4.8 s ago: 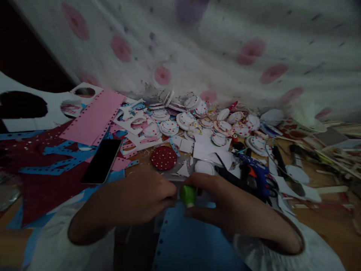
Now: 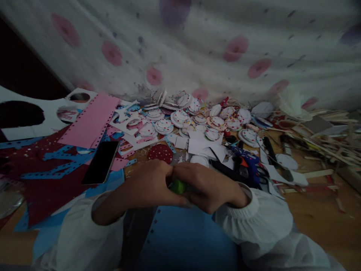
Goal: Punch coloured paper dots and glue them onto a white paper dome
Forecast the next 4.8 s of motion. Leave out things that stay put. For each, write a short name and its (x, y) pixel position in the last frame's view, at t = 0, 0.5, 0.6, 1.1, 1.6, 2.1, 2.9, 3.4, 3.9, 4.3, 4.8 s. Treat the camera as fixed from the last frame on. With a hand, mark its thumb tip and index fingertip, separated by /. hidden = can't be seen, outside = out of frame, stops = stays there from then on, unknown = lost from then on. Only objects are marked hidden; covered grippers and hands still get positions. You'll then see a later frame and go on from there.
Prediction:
green craft punch: (178, 187) (183, 185) (184, 186) (182, 184) (184, 195) (185, 199) (195, 190) (220, 195) (225, 249) (209, 257) (177, 240)
blue paper sheet with punched edge: (190, 236) (190, 231) (190, 231) (189, 230) (198, 251) (200, 255) (189, 260) (180, 257) outside outside outside
right hand: (186, 195)/(174, 190) (184, 199)/(174, 185) (185, 201)/(174, 185) (180, 204)/(174, 181) (181, 208)/(174, 193) (182, 211)/(170, 200) (191, 199)/(188, 191) (226, 199)/(203, 188) (219, 270)/(215, 253) outside/(200, 256) (201, 254)/(188, 243)

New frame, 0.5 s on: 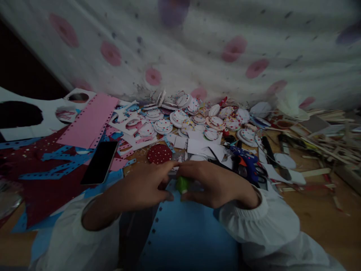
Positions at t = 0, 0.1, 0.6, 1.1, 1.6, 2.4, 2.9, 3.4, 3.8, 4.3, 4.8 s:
green craft punch: (182, 184) (184, 185) (182, 183) (183, 194) (185, 198) (194, 190) (219, 194) (224, 248) (208, 256) (176, 239) (170, 205)
blue paper sheet with punched edge: (189, 230) (189, 230) (188, 229) (197, 250) (200, 254) (189, 259) (179, 256) outside outside outside outside
right hand: (183, 198)/(173, 184) (185, 201)/(173, 185) (180, 204)/(174, 181) (181, 207)/(174, 192) (181, 210)/(170, 199) (191, 198)/(188, 191) (225, 198)/(202, 187) (218, 269)/(214, 251) outside/(199, 255) (200, 253)/(187, 242) (193, 231)/(197, 239)

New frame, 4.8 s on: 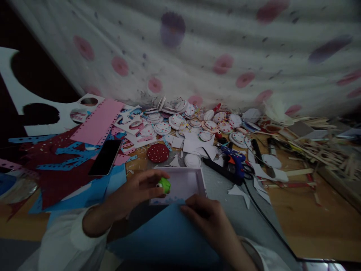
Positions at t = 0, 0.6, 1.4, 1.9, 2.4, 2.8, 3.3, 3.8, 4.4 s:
green craft punch: (164, 186) (163, 199) (168, 201) (171, 196) (174, 186) (174, 187) (176, 184) (180, 183) (176, 183)
blue paper sheet with punched edge: (165, 237) (164, 240) (163, 240) (164, 238) (168, 224) (169, 222) (171, 220) (174, 218) (172, 217)
left hand: (166, 187)/(168, 179) (166, 214)/(171, 192) (170, 213)/(175, 193) (173, 204)/(178, 188) (176, 193)/(176, 188) (177, 194)/(178, 187) (179, 189)/(179, 186) (180, 189)/(186, 183) (179, 190)/(180, 180)
right hand: (181, 207)/(184, 215) (178, 209)/(178, 216) (183, 209)/(180, 218) (182, 201)/(178, 210) (182, 193)/(180, 201) (183, 192)/(181, 202) (181, 191)/(180, 187) (177, 190)/(173, 177) (188, 186)/(188, 190)

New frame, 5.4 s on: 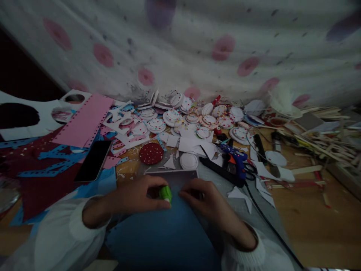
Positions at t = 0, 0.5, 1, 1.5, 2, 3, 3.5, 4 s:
blue paper sheet with punched edge: (161, 233) (161, 233) (163, 238) (166, 233) (165, 233) (167, 237) (167, 234) (169, 238)
left hand: (172, 205)/(164, 200) (171, 203)/(167, 198) (170, 204)/(173, 196) (177, 206)/(173, 199) (172, 204)/(170, 196) (167, 206)/(174, 197) (176, 206)/(180, 190) (175, 212)/(178, 193)
right hand: (182, 195)/(181, 199) (182, 194)/(182, 199) (165, 211)/(164, 185) (185, 199)/(193, 211) (184, 193)/(193, 205) (168, 214)/(165, 186) (183, 206)/(176, 181) (188, 204)/(179, 181)

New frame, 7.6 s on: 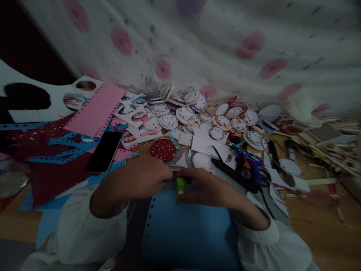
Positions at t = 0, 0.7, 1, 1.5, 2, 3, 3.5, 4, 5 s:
blue paper sheet with punched edge: (189, 230) (186, 230) (182, 232) (179, 233) (182, 228) (176, 227) (177, 226) (175, 226) (173, 223)
left hand: (164, 182)/(160, 189) (173, 212)/(172, 178) (184, 206)/(188, 167) (180, 205)/(186, 174) (168, 190)/(177, 175) (156, 186)/(158, 188) (159, 187)/(159, 189) (156, 185)/(158, 189) (163, 191)/(177, 170)
right hand: (180, 201)/(172, 182) (176, 193)/(170, 182) (178, 191)/(165, 184) (176, 193)/(168, 187) (180, 193)/(171, 177) (185, 199)/(175, 184) (178, 200)/(172, 186) (177, 196)/(172, 186) (175, 192)/(169, 179)

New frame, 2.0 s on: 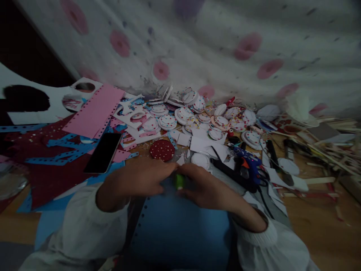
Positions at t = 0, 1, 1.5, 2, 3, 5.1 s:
green craft punch: (179, 181) (182, 188) (178, 187) (177, 185) (176, 184) (174, 191)
blue paper sheet with punched edge: (182, 227) (176, 227) (176, 226) (174, 225) (172, 223) (169, 229)
left hand: (167, 190)/(176, 175) (156, 186)/(157, 189) (159, 187)/(159, 189) (156, 185)/(157, 189) (163, 192)/(176, 170) (174, 203)/(188, 158)
right hand: (180, 193)/(170, 178) (184, 199)/(174, 185) (177, 200)/(171, 186) (176, 196)/(171, 186) (174, 192)/(168, 180) (175, 195)/(165, 182)

